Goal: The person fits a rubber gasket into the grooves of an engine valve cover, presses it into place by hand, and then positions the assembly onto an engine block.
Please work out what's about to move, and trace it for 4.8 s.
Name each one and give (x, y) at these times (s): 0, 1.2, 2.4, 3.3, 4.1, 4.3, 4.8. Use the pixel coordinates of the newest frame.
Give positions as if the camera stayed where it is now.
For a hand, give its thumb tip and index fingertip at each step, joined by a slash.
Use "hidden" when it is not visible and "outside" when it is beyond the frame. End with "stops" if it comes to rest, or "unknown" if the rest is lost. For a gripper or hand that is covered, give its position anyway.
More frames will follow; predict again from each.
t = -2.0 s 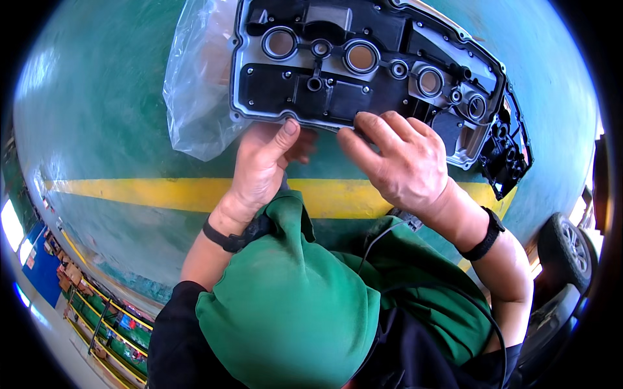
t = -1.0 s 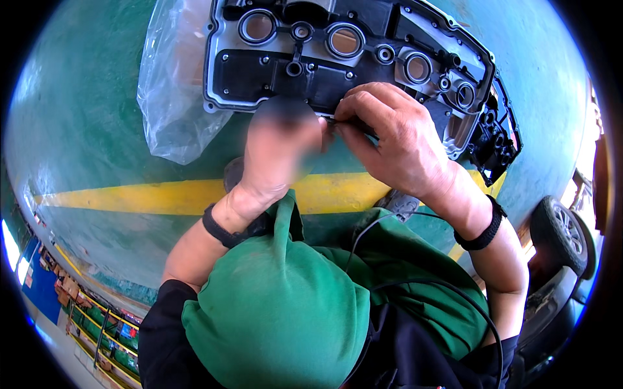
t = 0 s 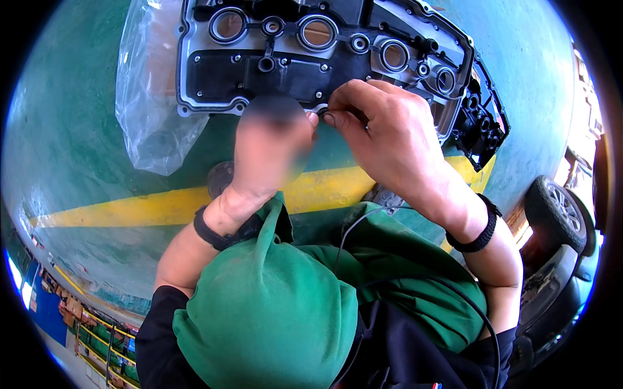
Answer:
silver and black valve cover: (321, 45) (326, 43) (331, 45) (333, 48) (357, 48) (358, 51) (350, 50)
thin black rubber gasket: (321, 112) (328, 112) (338, 114) (359, 124) (372, 124) (377, 123) (372, 123)
left hand: (314, 123)/(307, 135) (316, 118)/(306, 133) (332, 110)/(329, 112) (324, 109)/(330, 108) (351, 126)/(366, 120) (351, 127)/(365, 121) (343, 135)/(359, 122)
right hand: (343, 116)/(345, 106) (344, 119)/(349, 108) (360, 119)/(357, 110) (401, 154)/(410, 146) (383, 131)/(397, 124) (389, 130)/(403, 124) (398, 147)/(408, 139)

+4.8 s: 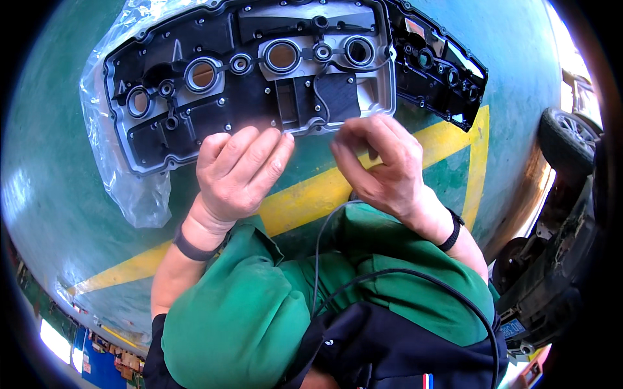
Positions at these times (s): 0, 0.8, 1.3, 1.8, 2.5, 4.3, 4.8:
silver and black valve cover: (247, 74) (260, 66) (274, 58) (278, 56) stops
thin black rubber gasket: (298, 132) (288, 132) (305, 125) (326, 123) (312, 121) (362, 119) (379, 85)
left hand: (274, 155)/(283, 138) (267, 147)/(282, 132) (304, 121)/(293, 106) (318, 126)/(328, 118) (298, 116)/(314, 101) (346, 127)/(356, 118) (345, 128)/(356, 121)
right hand: (333, 147)/(339, 135) (292, 123)/(284, 142) (289, 123)/(277, 142) (288, 135)/(283, 154) (319, 122)/(304, 138) (371, 108)/(366, 110) (377, 50)/(368, 57)

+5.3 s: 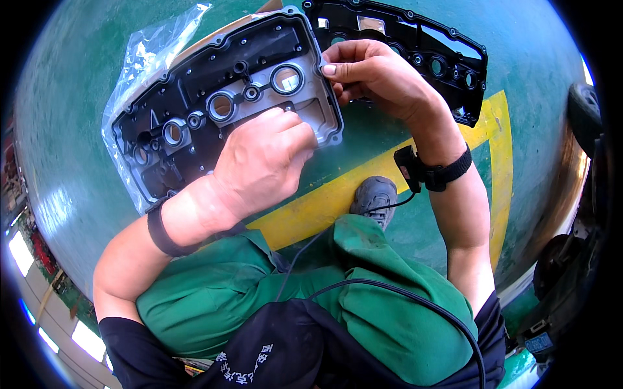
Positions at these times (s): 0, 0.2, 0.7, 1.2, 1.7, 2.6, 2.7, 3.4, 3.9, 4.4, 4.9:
thin black rubber gasket: (331, 99) (330, 97) (322, 75) (319, 81) (313, 65) (323, 78) (323, 77) (333, 94) (342, 102) (247, 166) (243, 173)
left hand: (302, 150)/(307, 143) (308, 132)/(314, 114) (303, 65)/(321, 56) (316, 73)/(326, 62) (315, 54)/(314, 41) (316, 53)/(311, 34) (318, 55)/(313, 35) (320, 49)/(311, 28) (235, 138)/(227, 123) (114, 175)/(109, 167) (126, 163)/(145, 147)
right hand: (319, 64)/(315, 67) (322, 65)/(314, 67) (321, 79)/(314, 75) (322, 90)/(314, 79) (314, 77)/(309, 69) (326, 96)/(327, 94) (327, 96)/(328, 93) (323, 138)/(324, 135) (316, 140)/(321, 145) (333, 83)/(329, 82) (326, 56)/(324, 61)

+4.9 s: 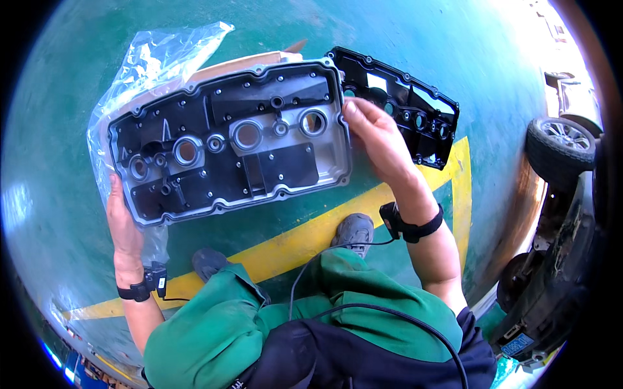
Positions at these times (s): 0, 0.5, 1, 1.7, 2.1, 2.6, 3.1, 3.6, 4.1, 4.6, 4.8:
silver and black valve cover: (232, 139) (231, 142) (229, 140) (219, 151) (216, 150) (218, 149) (222, 147) (223, 147) (234, 152) stops
thin black rubber gasket: (249, 202) (247, 203) (240, 202) (160, 109) (150, 112) (149, 113) (158, 108) (172, 106) (190, 106) (187, 110) (193, 100)
left hand: (113, 173)/(134, 160) (118, 163)/(134, 158) (122, 141)/(133, 147) (145, 111)/(152, 112) (125, 119)/(142, 119) (129, 121)/(142, 118) (135, 119)/(145, 116) (130, 120)/(147, 118) (163, 118)/(163, 121) stops
right hand: (343, 105)/(331, 107) (346, 89)/(339, 93) (353, 59)/(342, 66) (152, 117)/(163, 104) (149, 102)/(164, 101) (140, 115)/(158, 106) (153, 113)/(168, 107) (173, 103)/(190, 91) (178, 109)/(188, 104) (175, 110)/(183, 101) (189, 103)/(194, 94)

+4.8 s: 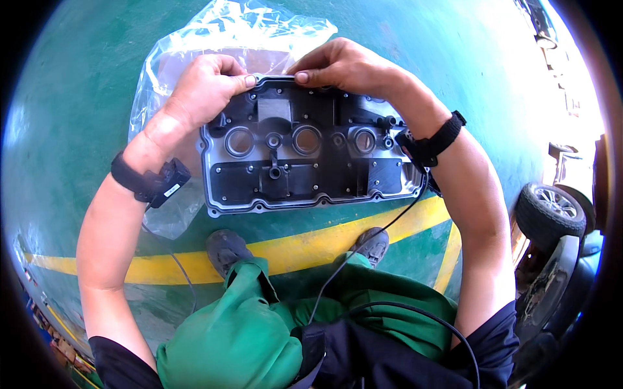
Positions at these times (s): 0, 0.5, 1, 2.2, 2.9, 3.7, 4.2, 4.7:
thin black rubber gasket: (276, 78) (307, 79) (313, 200) (313, 200) (313, 200) (313, 200) (308, 198) (308, 197)
left hand: (248, 78)/(244, 85) (251, 78)/(247, 74) (192, 174)/(208, 179) (179, 262)/(185, 268) (177, 258)/(183, 265) (174, 268)/(182, 276) (175, 282)/(183, 289) (175, 268)/(184, 277)
right hand: (293, 80)/(290, 73) (368, 86)/(358, 68) (367, 84)/(360, 68) (451, 101)/(437, 97) (428, 166)/(412, 167) (404, 198)/(394, 183) (404, 193)/(394, 187) (349, 188)/(334, 196)

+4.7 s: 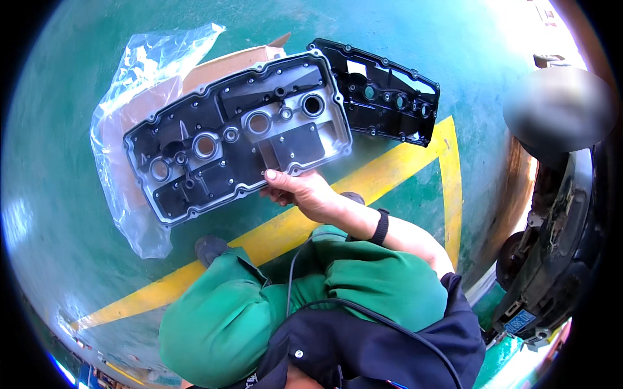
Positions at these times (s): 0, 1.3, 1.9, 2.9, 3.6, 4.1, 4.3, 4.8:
thin black rubber gasket: (259, 186) (259, 181) (258, 180) (261, 176) (263, 180) (249, 187) (247, 189) (243, 186)
left hand: (183, 281)/(194, 286) (178, 210)/(186, 222) (196, 203)/(196, 199) (194, 203)/(191, 201) (181, 212)/(186, 206) (202, 193)/(134, 138) (202, 198)/(137, 141) (197, 176)/(137, 124)
right hand: (270, 170)/(267, 179) (334, 141)/(337, 148) (248, 186)/(252, 197) (285, 157)/(278, 180) (330, 156)/(325, 172) (261, 191)/(257, 83) (246, 158)/(252, 72) (221, 151)/(222, 72)

